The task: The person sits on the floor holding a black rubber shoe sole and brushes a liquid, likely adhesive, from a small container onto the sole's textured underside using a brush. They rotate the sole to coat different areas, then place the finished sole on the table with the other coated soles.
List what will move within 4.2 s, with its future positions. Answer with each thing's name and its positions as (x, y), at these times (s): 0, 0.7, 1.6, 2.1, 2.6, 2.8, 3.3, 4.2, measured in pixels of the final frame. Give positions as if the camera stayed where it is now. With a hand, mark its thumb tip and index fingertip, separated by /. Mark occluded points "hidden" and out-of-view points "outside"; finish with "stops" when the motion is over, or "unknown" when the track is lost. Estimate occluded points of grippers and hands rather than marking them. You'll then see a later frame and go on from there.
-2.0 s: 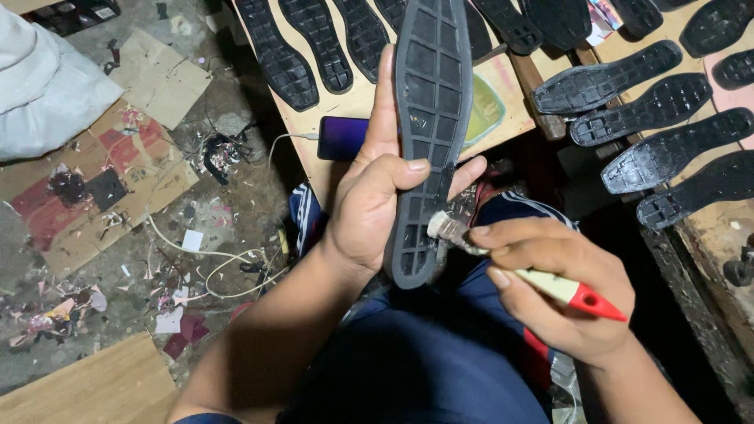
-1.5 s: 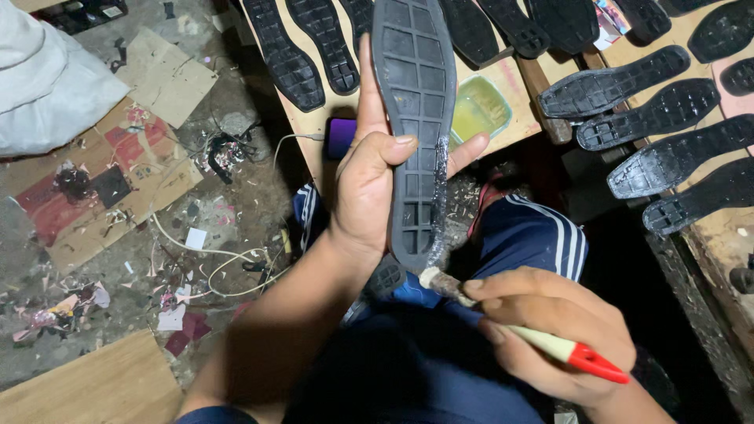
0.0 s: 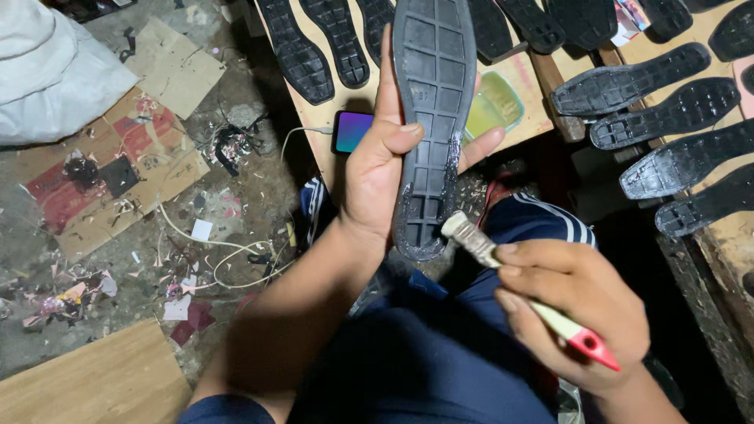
black rubber shoe sole: (432, 120) (443, 162) (355, 237) (383, 234) (430, 216) (430, 214) (423, 199) (437, 233)
cream brush with red tip: (533, 297) (506, 249) (506, 102) (549, 152) (515, 196) (509, 220) (484, 280) (510, 253)
left hand: (417, 136)/(394, 29) (364, 136)/(432, 99) (268, 191)/(379, 156) (317, 178)/(383, 145) (370, 160)/(430, 127) (367, 154)/(425, 111) (353, 131)/(403, 89) (379, 156)/(463, 138)
right hand: (508, 289)/(518, 272) (474, 258)/(486, 241) (486, 107)/(494, 100) (552, 137)/(541, 138) (499, 196)/(501, 183) (486, 217)/(488, 209) (457, 274)/(464, 267) (479, 256)/(489, 240)

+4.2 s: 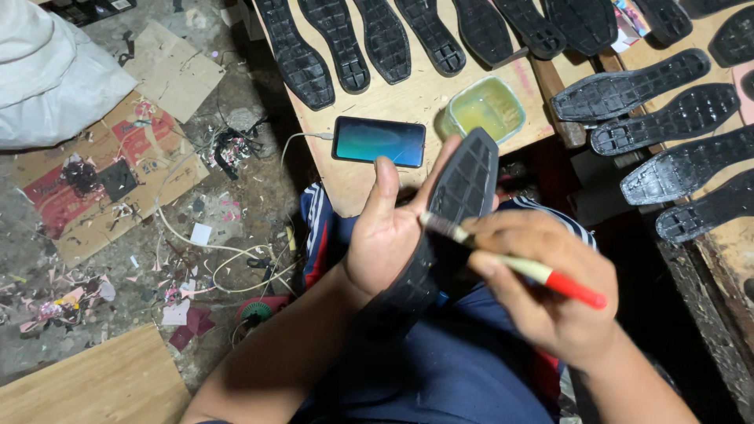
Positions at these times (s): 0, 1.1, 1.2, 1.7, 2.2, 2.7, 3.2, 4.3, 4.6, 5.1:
black rubber shoe sole: (438, 238) (373, 256) (370, 258) (382, 255) (401, 260) (397, 265) (391, 264) (399, 269) (357, 251) (353, 268)
cream brush with red tip: (512, 260) (510, 111) (501, 113) (556, 124) (515, 190) (511, 214) (540, 206) (508, 201) (526, 116) (518, 114)
left hand: (380, 162)/(464, 143) (305, 193)/(391, 169) (304, 196)/(391, 174) (329, 194)/(396, 165) (361, 200)/(421, 165) (358, 202)/(426, 174) (346, 198)/(417, 179) (356, 200)/(435, 197) (289, 188)/(384, 171) (292, 200)/(358, 187)
right hand: (481, 262)/(491, 246) (495, 113)/(501, 108) (480, 111)/(489, 101) (545, 118)/(542, 112) (498, 192)/(499, 177) (485, 209)/(496, 188) (508, 202)/(514, 192) (477, 209)/(481, 195) (511, 115)/(515, 110) (502, 121)/(509, 111)

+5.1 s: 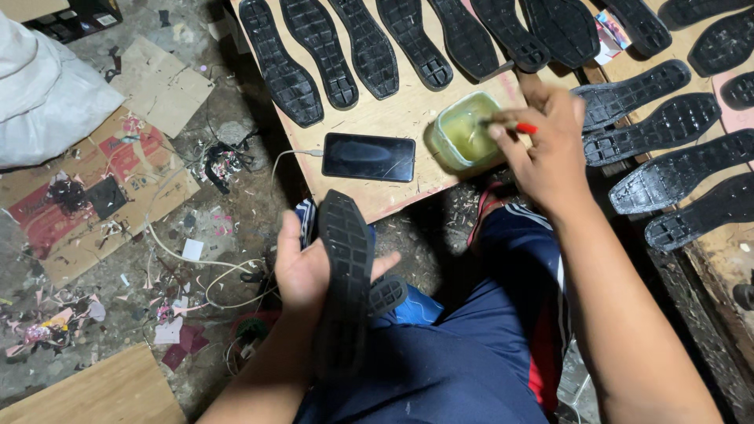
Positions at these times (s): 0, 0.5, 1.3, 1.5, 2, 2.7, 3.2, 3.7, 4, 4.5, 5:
black rubber shoe sole: (348, 283) (378, 274) (383, 275) (377, 268) (396, 272) (415, 253) (411, 245) (414, 252) (405, 275) (401, 288) (397, 291)
cream brush with red tip: (507, 125) (525, 234) (506, 278) (547, 267) (533, 255) (542, 271) (512, 289) (540, 270) (545, 243) (590, 215) (556, 226)
left hand: (284, 216)/(351, 201) (326, 206)/(420, 210) (328, 219)/(412, 203) (318, 208)/(392, 186) (325, 230)/(406, 213) (339, 238)/(424, 200) (335, 230)/(418, 184) (345, 241)/(419, 184) (326, 252)/(417, 205) (330, 262)/(422, 225) (326, 255)/(417, 222)
right hand: (491, 132)/(498, 122) (503, 244)/(505, 232) (480, 281)/(479, 273) (515, 273)/(520, 259) (514, 264)/(513, 249) (513, 276)/(517, 262) (489, 294)/(493, 281) (500, 263)/(514, 254) (514, 241)/(525, 232) (545, 209)/(556, 207) (526, 218)/(537, 218)

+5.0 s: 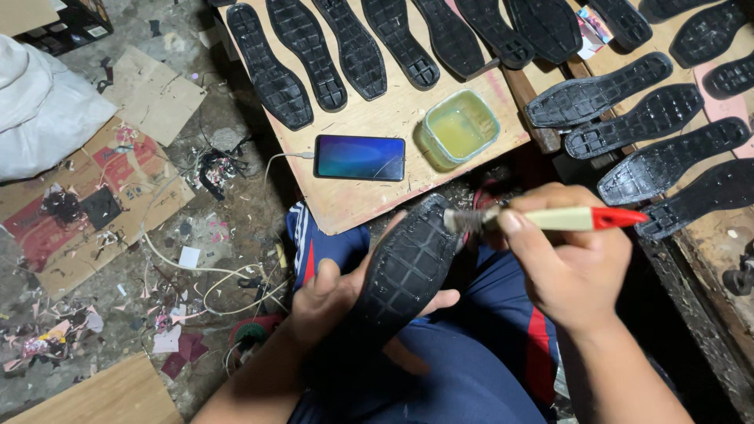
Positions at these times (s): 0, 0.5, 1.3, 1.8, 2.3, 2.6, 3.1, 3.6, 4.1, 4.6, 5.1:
black rubber shoe sole: (391, 289) (391, 259) (403, 241) (402, 192) (404, 175) (424, 196) (376, 229) (370, 237) (408, 244) (410, 245) (416, 242)
cream brush with red tip: (545, 219) (449, 312) (457, 300) (447, 304) (457, 308) (485, 278) (492, 121) (502, 122) (532, 181) (485, 234) (492, 241)
left hand: (319, 255)/(409, 221) (324, 236)/(406, 220) (355, 189)/(433, 188) (337, 165)/(412, 148) (324, 154)/(415, 125) (349, 172)/(438, 157) (302, 214)/(383, 178) (292, 229)/(357, 179) (335, 240)/(389, 182) (350, 241)/(396, 175) (342, 229)/(409, 177)
right hand: (517, 212)/(527, 212) (422, 315)/(418, 301) (440, 300)/(437, 287) (426, 297)/(430, 282) (437, 326)/(431, 300) (467, 281)/(468, 263) (479, 124)/(482, 117) (484, 127)/(487, 120) (525, 185)/(518, 169) (461, 237)/(464, 223) (463, 242)/(470, 224)

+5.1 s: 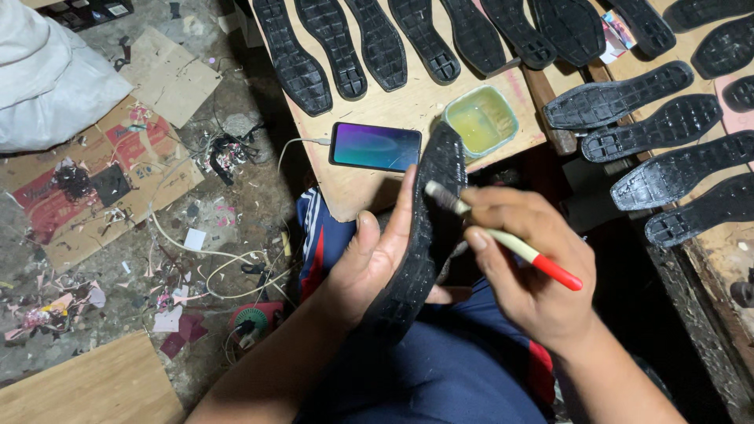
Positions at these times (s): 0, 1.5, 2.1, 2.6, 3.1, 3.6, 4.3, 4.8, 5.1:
black rubber shoe sole: (426, 233) (422, 226) (428, 226) (425, 224) (438, 195) (430, 171) (403, 147) (367, 194) (358, 206)
cream brush with red tip: (503, 236) (466, 314) (461, 332) (526, 242) (488, 269) (461, 312) (480, 312) (528, 133) (494, 123)
left hand: (356, 214)/(422, 170) (348, 185)/(421, 157) (344, 190)/(431, 164) (349, 175)/(428, 157) (356, 148)/(434, 122) (347, 128)/(416, 96) (315, 118)/(372, 72) (284, 171)/(368, 127) (287, 185)/(354, 145)
right hand: (474, 235)/(483, 218) (440, 306)/(440, 290) (444, 333)/(436, 302) (491, 241)/(495, 224) (462, 265)/(461, 248) (440, 302)/(437, 293) (462, 316)/(458, 306) (511, 137)/(523, 125) (478, 128)/(484, 113)

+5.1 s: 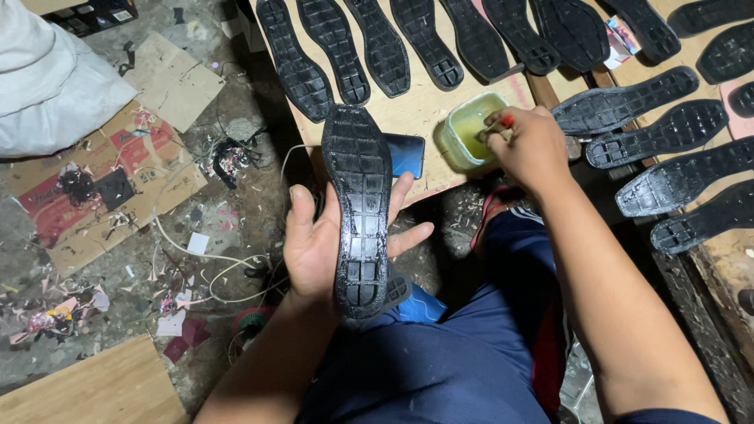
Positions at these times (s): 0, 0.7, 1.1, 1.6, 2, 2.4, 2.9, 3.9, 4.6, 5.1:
black rubber shoe sole: (362, 212) (375, 173) (379, 169) (378, 171) (387, 182) (393, 179) (410, 195) (373, 231) (400, 219) (400, 219)
cream brush with red tip: (497, 127) (530, 210) (495, 272) (476, 315) (494, 303) (494, 314) (554, 307) (517, 114) (504, 271) (501, 279)
left hand: (291, 192)/(357, 152) (334, 175)/(365, 124) (351, 172)/(360, 111) (344, 176)/(366, 119) (337, 168)/(397, 136) (342, 167)/(404, 127) (353, 228)/(406, 150) (304, 218)/(384, 172) (327, 188)/(420, 164) (333, 194)/(424, 175)
right hand: (481, 133)/(487, 117) (520, 215)/(516, 203) (471, 278)/(476, 262) (449, 318)/(453, 301) (478, 317)/(476, 300) (480, 319)/(481, 305) (514, 313)/(521, 291) (500, 117)/(506, 107) (492, 288)/(491, 281) (481, 292)/(484, 283)

